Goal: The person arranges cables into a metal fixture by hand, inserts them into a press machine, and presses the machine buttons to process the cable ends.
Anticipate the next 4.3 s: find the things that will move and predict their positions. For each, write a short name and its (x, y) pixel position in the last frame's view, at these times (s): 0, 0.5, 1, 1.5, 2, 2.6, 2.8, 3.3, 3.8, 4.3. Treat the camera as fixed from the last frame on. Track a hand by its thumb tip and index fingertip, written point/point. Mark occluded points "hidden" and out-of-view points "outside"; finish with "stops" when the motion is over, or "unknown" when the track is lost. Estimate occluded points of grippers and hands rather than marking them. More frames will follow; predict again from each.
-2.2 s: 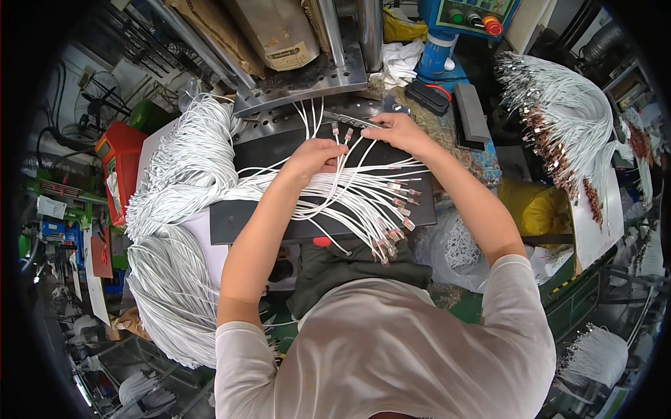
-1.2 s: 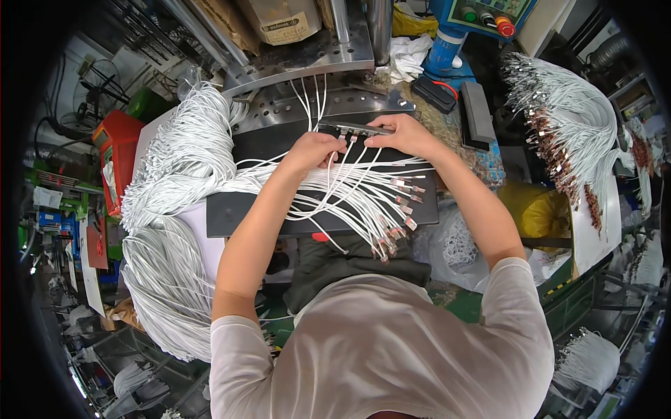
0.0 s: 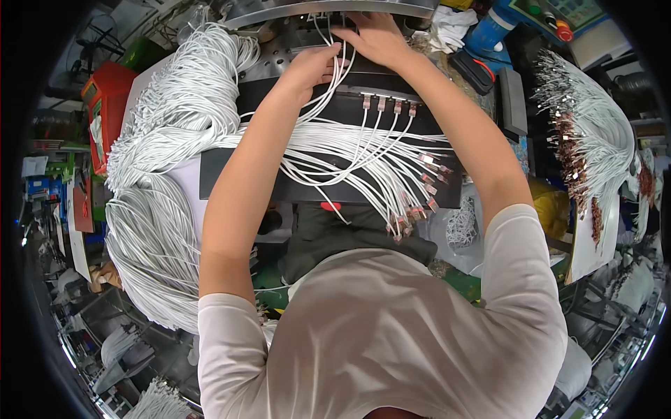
metal fixture bar: hidden hidden hidden (345, 42) (394, 64) stops
bunch of four white cables: (338, 63) (333, 69) (322, 62) hidden hidden hidden hidden hidden hidden hidden
bunch of four white cables: (377, 136) (377, 136) (377, 136) (377, 136) (381, 130) (363, 43) (344, 67) (335, 78) (336, 70) (336, 70)
white plastic sprue: hidden hidden hidden (355, 54) (384, 83) stops
left hand: (337, 43)/(346, 52) (340, 50)/(349, 58) (342, 68)/(347, 79) (152, 121)/(164, 137) (387, 155)/(387, 145) (366, 54)/(358, 51) (358, 42)/(349, 49) (337, 34)/(334, 11) (320, 37)/(316, 16) (261, 211)/(276, 213)
right hand: (341, 29)/(348, 5) (333, 22)/(337, 13) outside (375, 36)/(383, 28) (424, 106)/(424, 94) outside outside (345, 33)/(349, 14) (364, 36)/(367, 27) (426, 227)/(424, 229)

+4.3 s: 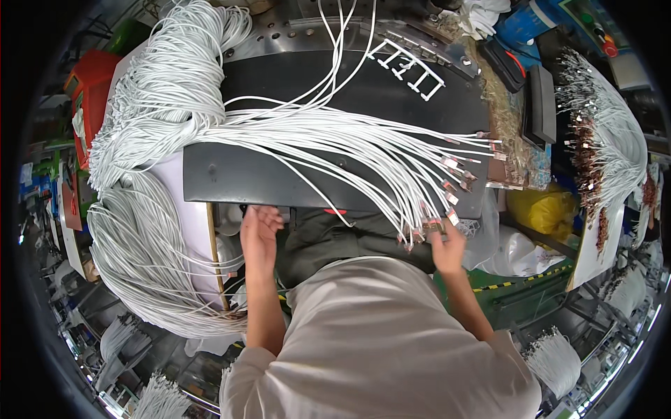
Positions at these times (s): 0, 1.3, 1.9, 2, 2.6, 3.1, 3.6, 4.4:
bunch of four white cables: hidden hidden hidden hidden (403, 119) (374, 110) (393, 116) (403, 155)
white plastic sprue: (406, 69) (406, 69) (537, 152) (551, 228) hidden hidden hidden hidden
left hand: (256, 210)/(272, 210) (270, 215)/(293, 220) (274, 123)/(287, 104) (261, 117)/(271, 103) (307, 115)/(309, 100) (312, 109)/(308, 109) (368, 88)/(350, 92) (407, 128)/(412, 139)
right hand: (436, 228)/(432, 230) (517, 183)/(505, 181) (540, 167)/(543, 160) (539, 225)/(544, 224) (518, 200)/(525, 192) (404, 107)/(399, 83) (403, 109)/(396, 92) (411, 117)/(394, 108)

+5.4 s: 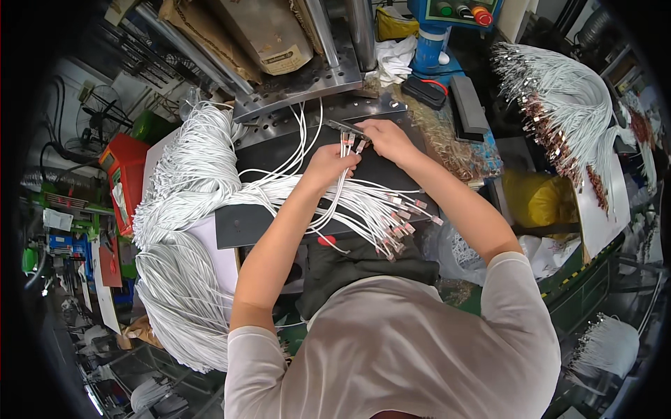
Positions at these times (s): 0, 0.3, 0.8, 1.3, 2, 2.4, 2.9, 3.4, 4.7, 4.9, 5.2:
metal fixture bar: hidden hidden hidden hidden hidden hidden hidden (317, 109) (353, 119) stops
metal fixture bar: (348, 129) (353, 128) (351, 133) (350, 138) (350, 141) (345, 144) (345, 144) (345, 144) hidden hidden hidden
bunch of four white cables: (307, 130) (307, 130) (307, 130) (307, 130) (307, 130) (307, 130) (285, 121) hidden hidden hidden hidden
bunch of four white cables: (345, 168) (346, 169) (344, 172) (345, 176) (344, 180) (345, 184) (345, 184) (345, 184) (311, 125) (302, 125) (304, 124)
white plastic sprue: hidden hidden hidden hidden hidden hidden hidden (324, 120) (347, 132) stops
left hand: (359, 156)/(357, 158) (354, 149)/(355, 153) (353, 150)/(354, 156) (349, 152)/(348, 161) (344, 154)/(341, 169) (285, 107)/(291, 113) (307, 119)/(313, 123) (178, 184)/(193, 200) (322, 96)/(318, 92) (293, 99)/(283, 83) (303, 94)/(291, 74)
right hand: (366, 130)/(357, 128) (364, 136)/(357, 128) (359, 143)/(357, 135) (361, 152)/(361, 141) (363, 154)/(364, 145) (342, 93)/(344, 86) (318, 63)/(323, 58) (340, 101)/(346, 89) (335, 57)/(338, 49) (306, 89)/(309, 75) (305, 94)/(308, 76)

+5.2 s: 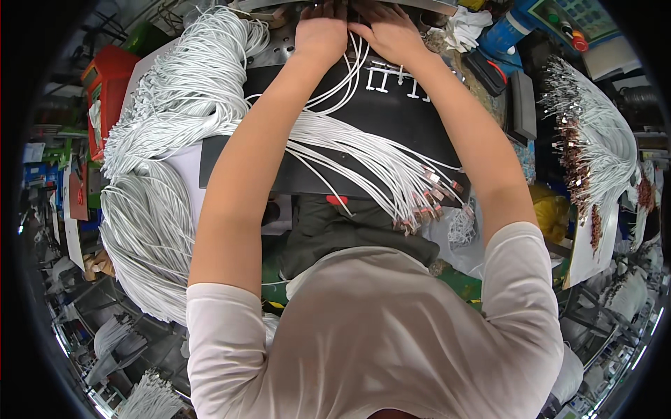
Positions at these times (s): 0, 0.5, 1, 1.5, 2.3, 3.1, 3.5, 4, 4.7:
bunch of four white cables: hidden hidden hidden hidden hidden hidden (357, 98) (369, 107) (359, 96)
white plastic sprue: (395, 82) (395, 82) (395, 82) (395, 82) (395, 82) (513, 228) hidden hidden hidden
left hand: (344, 24)/outside (336, 35)/(328, 17) (262, 192)/(274, 198) (269, 199)/(277, 204) (276, 204)/(303, 212) (268, 122)/(274, 107) (265, 103)/(263, 103) (316, 109)/(313, 107) (327, 101)/(323, 98)
right hand: (353, 24)/(360, 6) (381, 38)/(382, 22) (428, 223)/(429, 217) (433, 224)/(437, 202) (500, 189)/(485, 197) (516, 234)/(507, 231) (502, 207)/(498, 204) (412, 116)/(409, 88) (393, 111)/(391, 100)

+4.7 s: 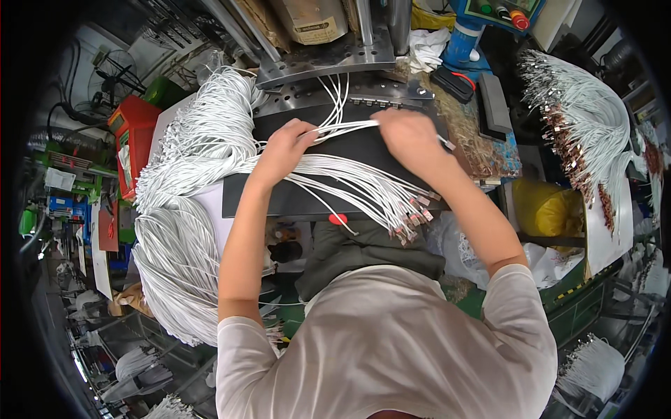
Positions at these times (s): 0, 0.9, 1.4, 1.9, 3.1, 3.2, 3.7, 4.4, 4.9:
metal fixture bar: (386, 101) (386, 101) (386, 101) (386, 101) (376, 102) (373, 108) (379, 109) (381, 113) (379, 122)
bunch of four white cables: (346, 128) (375, 166) (370, 157) (349, 135) (361, 147) (360, 150) (365, 150) (370, 150) (372, 161)
left hand: (320, 136)/(318, 134) (376, 167)/(385, 179) (381, 159)/(388, 169) (356, 115)/(366, 115) (374, 129)/(379, 136) (374, 132)/(379, 138) (369, 128)/(375, 135) (368, 124)/(374, 132) (361, 133)/(359, 143)
right hand: (377, 136)/(374, 128) (387, 156)/(377, 150) (369, 141)/(360, 133) (389, 162)/(386, 153) (393, 118)/(386, 111) (392, 121)/(384, 114) (390, 123)/(390, 117) (390, 129)/(390, 122) (391, 132)/(395, 130)

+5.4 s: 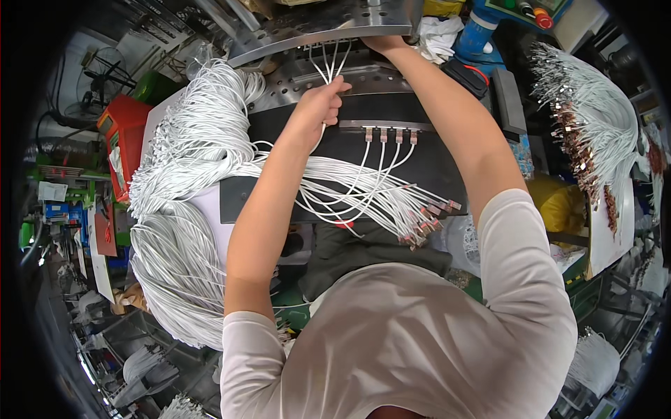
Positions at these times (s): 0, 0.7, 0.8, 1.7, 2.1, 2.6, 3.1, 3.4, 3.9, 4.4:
metal fixture bar: hidden (339, 75) (359, 93) (384, 92) stops
bunch of four white cables: (382, 168) (382, 168) (382, 168) (337, 71) (323, 94) (331, 95) stops
white plastic sprue: hidden (357, 95) (370, 109) stops
left hand: (342, 80)/(352, 91) (200, 140)/(204, 155) (311, 165)/(309, 162) (353, 76)/(343, 80) (321, 63)/(312, 49) (322, 55)/(311, 40) (309, 236)/(322, 250) (275, 228)/(286, 232) (284, 231)/(292, 235) (329, 233)/(344, 255)
right hand: (356, 21)/(360, 11) (378, 82)/(382, 71) (395, 89)/(397, 76) (357, 24)/(358, 19) (336, 44)/(333, 36) (338, 59)/(346, 43) (524, 164)/(510, 170) (430, 232)/(432, 222) (444, 237)/(441, 221) (465, 210)/(462, 219)

